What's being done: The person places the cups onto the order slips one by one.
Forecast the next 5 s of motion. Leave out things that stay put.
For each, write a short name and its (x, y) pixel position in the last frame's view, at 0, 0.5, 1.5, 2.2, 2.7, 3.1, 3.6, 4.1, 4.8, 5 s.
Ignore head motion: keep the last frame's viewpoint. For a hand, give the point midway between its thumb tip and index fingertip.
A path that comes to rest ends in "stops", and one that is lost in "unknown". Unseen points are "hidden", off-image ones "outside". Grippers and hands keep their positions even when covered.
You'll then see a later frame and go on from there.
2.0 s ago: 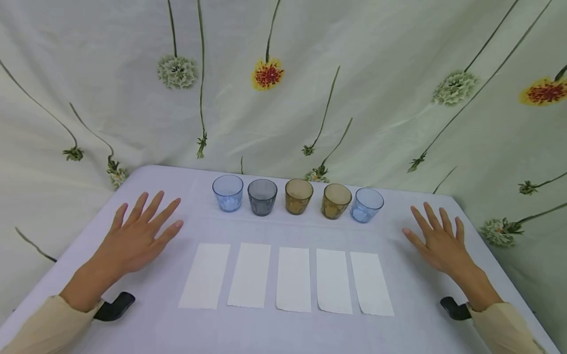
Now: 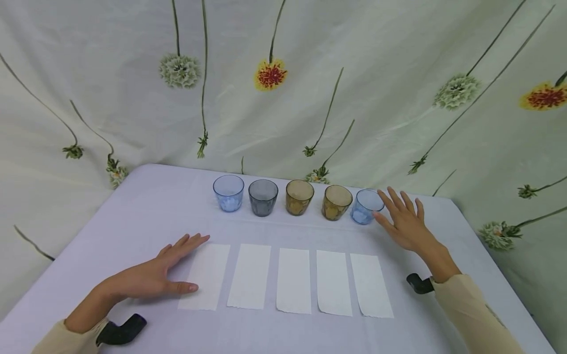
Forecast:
light blue glass cup: (367, 206) (367, 206) (367, 206) (365, 207) (364, 207) (366, 208) (371, 210) (375, 219) (378, 235) (381, 239)

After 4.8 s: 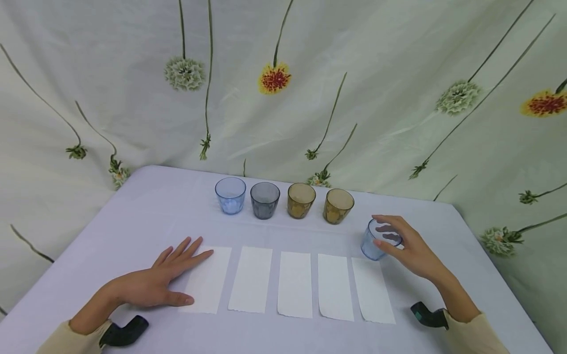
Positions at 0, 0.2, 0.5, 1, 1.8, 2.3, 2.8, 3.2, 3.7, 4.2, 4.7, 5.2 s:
light blue glass cup: (379, 239) (382, 243) (382, 247) (380, 258) (382, 268) (382, 269) stops
right hand: (361, 229) (363, 233) (362, 237) (357, 250) (359, 264) (361, 265) (360, 268) (359, 268) (360, 270) (359, 267) (360, 246) (358, 227)

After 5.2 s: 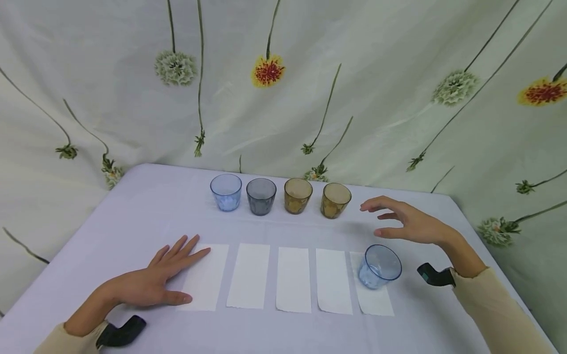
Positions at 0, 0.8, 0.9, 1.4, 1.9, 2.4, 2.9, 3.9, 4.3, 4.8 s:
amber glass cup: (335, 201) (335, 201) (335, 201) (335, 201) (335, 201) (335, 201) (335, 202) (337, 202) (341, 205) (346, 210)
right hand: (356, 221) (337, 196) (333, 195) (325, 194) (321, 196) (320, 197) (321, 196) (322, 197) (325, 200) (329, 204)

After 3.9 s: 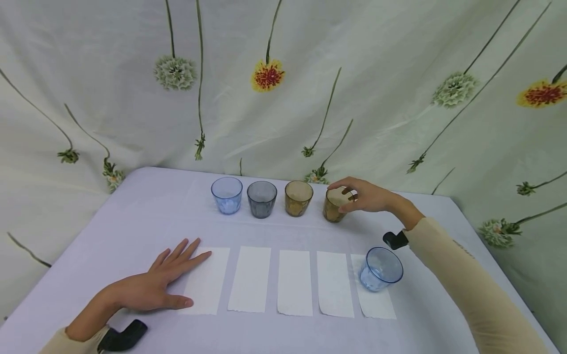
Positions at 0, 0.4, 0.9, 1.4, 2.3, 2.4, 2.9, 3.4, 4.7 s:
amber glass cup: (338, 205) (341, 207) (346, 212) (346, 217) (342, 230) (342, 231) (344, 237) (343, 244) (340, 260)
right hand: (322, 199) (325, 202) (329, 206) (327, 213) (322, 228) (323, 229) (324, 235) (322, 243) (322, 259)

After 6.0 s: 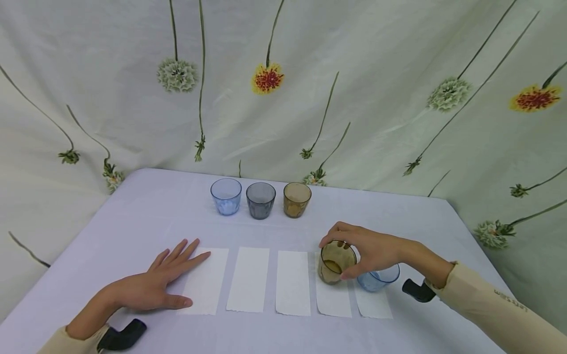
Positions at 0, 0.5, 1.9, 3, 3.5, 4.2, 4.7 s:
right hand: (318, 262) (318, 263) (322, 258) (375, 240) (385, 247) (381, 257) (377, 257)

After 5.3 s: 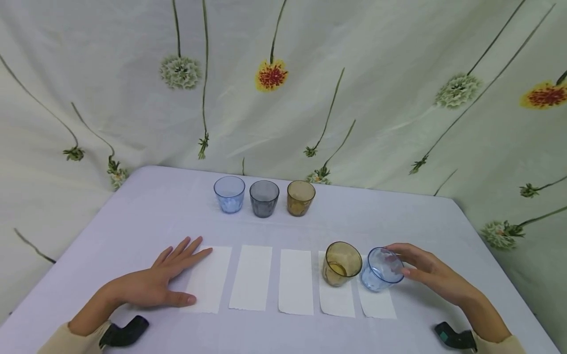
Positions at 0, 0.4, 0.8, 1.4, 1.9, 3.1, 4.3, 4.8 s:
left hand: (193, 271) (192, 270) (193, 259) (219, 225) (256, 207) (288, 183) (292, 190) (292, 191)

